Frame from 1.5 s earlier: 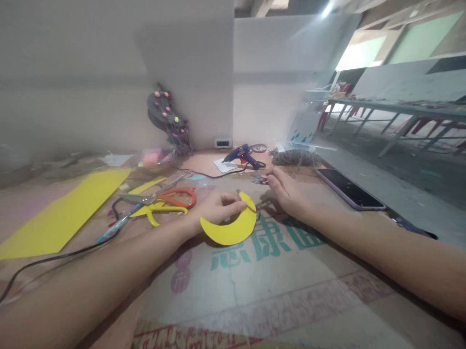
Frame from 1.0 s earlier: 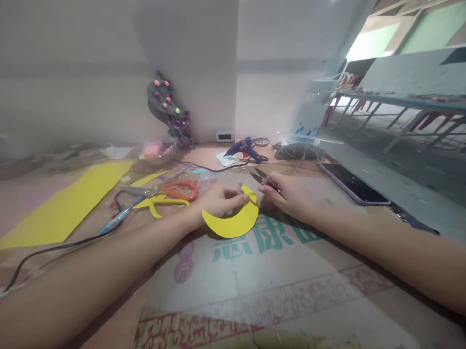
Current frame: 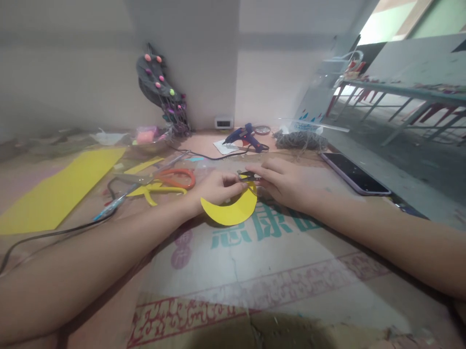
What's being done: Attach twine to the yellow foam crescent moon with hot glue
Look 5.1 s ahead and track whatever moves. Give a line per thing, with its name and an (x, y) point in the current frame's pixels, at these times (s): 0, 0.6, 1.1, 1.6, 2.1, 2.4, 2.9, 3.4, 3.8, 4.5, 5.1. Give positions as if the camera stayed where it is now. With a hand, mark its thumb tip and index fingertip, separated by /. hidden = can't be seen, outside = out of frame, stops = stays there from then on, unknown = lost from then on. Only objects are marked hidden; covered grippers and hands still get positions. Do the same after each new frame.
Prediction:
yellow foam crescent moon: (237, 213) (236, 213) (237, 215) (237, 215) (237, 215) (236, 215) (237, 215) (237, 215) (237, 215) (238, 214) (249, 216)
small thread snips: (252, 177) (253, 176) (253, 176) (254, 173) (254, 175) (253, 176) (256, 172) (259, 168) (259, 166) (253, 172) (253, 172)
left hand: (249, 187)/(239, 198) (249, 187)/(239, 198) (250, 188)/(242, 198) (250, 188)/(238, 198) (250, 188)/(239, 199) (250, 189)/(240, 199) (250, 188)/(239, 199) (250, 188)/(241, 198) (250, 187)/(239, 198) (251, 187)/(239, 198) (245, 173)/(241, 177)
right hand: (258, 180)/(246, 170) (257, 181)/(247, 172) (257, 181)/(246, 174) (258, 179)/(247, 169) (256, 179)/(246, 171) (256, 180)/(246, 172) (257, 178)/(246, 168) (260, 174)/(249, 166) (260, 170)/(248, 159) (252, 181)/(256, 187) (255, 178)/(261, 188)

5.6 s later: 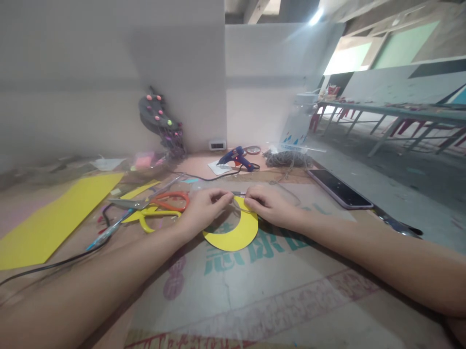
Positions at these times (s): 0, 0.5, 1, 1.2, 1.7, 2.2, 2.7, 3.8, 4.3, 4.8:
blue hot glue gun: (235, 156) (235, 156) (235, 156) (235, 156) (235, 156) (232, 156) (248, 146) (265, 191) stops
right hand: (244, 200)/(252, 209) (244, 200)/(252, 210) (244, 200)/(252, 209) (248, 191)/(251, 200) (262, 174)/(258, 165) (233, 167)/(236, 159) (244, 158)/(241, 157) (261, 197)/(267, 205) (262, 197)/(262, 198) (262, 198)/(261, 195)

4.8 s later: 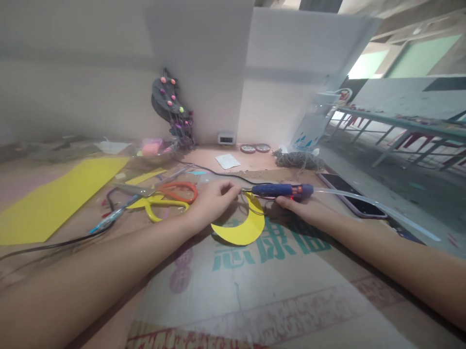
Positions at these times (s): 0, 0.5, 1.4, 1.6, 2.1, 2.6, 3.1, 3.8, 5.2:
yellow foam crescent moon: (248, 232) (248, 231) (249, 231) (249, 231) (250, 231) (252, 232) (253, 234) (253, 235) (254, 239)
blue hot glue gun: (280, 191) (280, 191) (280, 190) (280, 190) (280, 189) (280, 187) (276, 149) (242, 154) (245, 153)
left hand: (240, 187)/(238, 198) (241, 187)/(236, 199) (242, 187)/(238, 198) (241, 188)/(238, 199) (242, 187)/(238, 199) (242, 188)/(239, 199) (244, 189)/(241, 200) (245, 190)/(241, 201) (247, 193)/(240, 204)
right hand: (273, 197)/(271, 194) (273, 197)/(269, 196) (273, 196)/(270, 194) (273, 196)/(271, 193) (273, 196)/(271, 198) (275, 192)/(275, 197) (270, 158)/(267, 169) (255, 156)/(257, 153) (258, 202)/(251, 183)

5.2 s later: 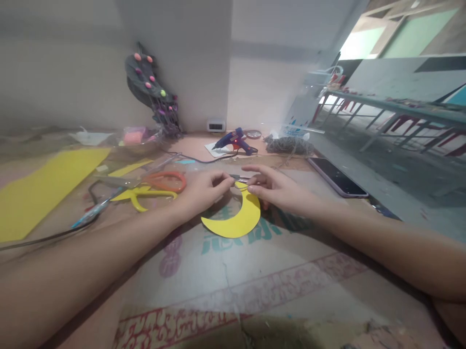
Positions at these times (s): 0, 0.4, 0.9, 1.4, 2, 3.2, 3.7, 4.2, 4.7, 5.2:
yellow foam crescent moon: (243, 223) (244, 224) (246, 230) (248, 235) (258, 248) (250, 227) (248, 228) (251, 226) (245, 216) (245, 219)
strand of gray twine: (246, 188) (246, 185) (247, 186) (247, 186) (248, 188) (245, 174) (244, 173) stops
left hand: (236, 179)/(230, 191) (236, 180)/(232, 191) (240, 186)/(235, 197) (241, 190)/(236, 201) (245, 196)/(240, 207) (238, 183)/(233, 196) (238, 183)/(233, 196) (238, 182)/(233, 195) (232, 174)/(233, 185) (235, 180)/(236, 178)
right hand: (247, 188)/(240, 170) (253, 185)/(251, 184) (252, 180)/(252, 182) (250, 181)/(249, 182) (249, 183)/(249, 185) unknown

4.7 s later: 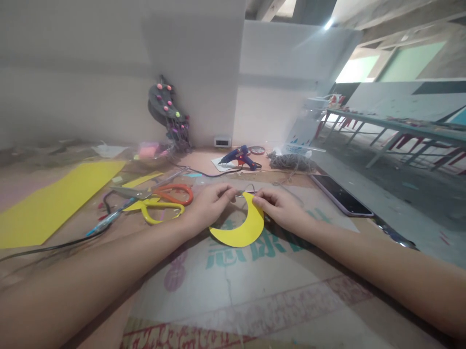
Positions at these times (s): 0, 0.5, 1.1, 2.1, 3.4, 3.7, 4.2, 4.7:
left hand: (237, 189)/(237, 200) (240, 196)/(241, 193) (240, 197)/(240, 193) (241, 196)/(243, 192) (227, 179)/(235, 189) (221, 180)/(222, 194) (227, 178)/(223, 196) (245, 202)/(240, 208)

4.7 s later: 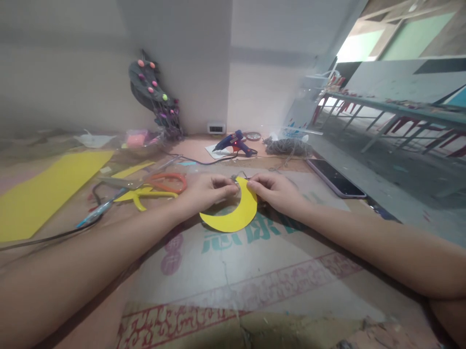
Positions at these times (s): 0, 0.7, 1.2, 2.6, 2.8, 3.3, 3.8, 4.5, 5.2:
yellow foam crescent moon: (240, 218) (235, 223) (230, 231) (225, 238) stops
small thread snips: (244, 179) (245, 179) (263, 151) (244, 190) (244, 190) (244, 188) (244, 188) (243, 191) (248, 184)
strand of gray twine: (242, 174) (241, 180) (247, 185) (243, 193) stops
left hand: (240, 188)/(235, 194) (243, 193)/(232, 205) (243, 199)/(234, 208) (243, 208)/(228, 216) stops
right hand: (247, 183)/(250, 195) (251, 181)/(244, 174) (270, 159)/(261, 154) (248, 189)/(240, 186) (248, 189)/(240, 187) (249, 189)/(240, 186) (250, 190)/(241, 183) (249, 190)/(241, 186) (253, 187)/(242, 179)

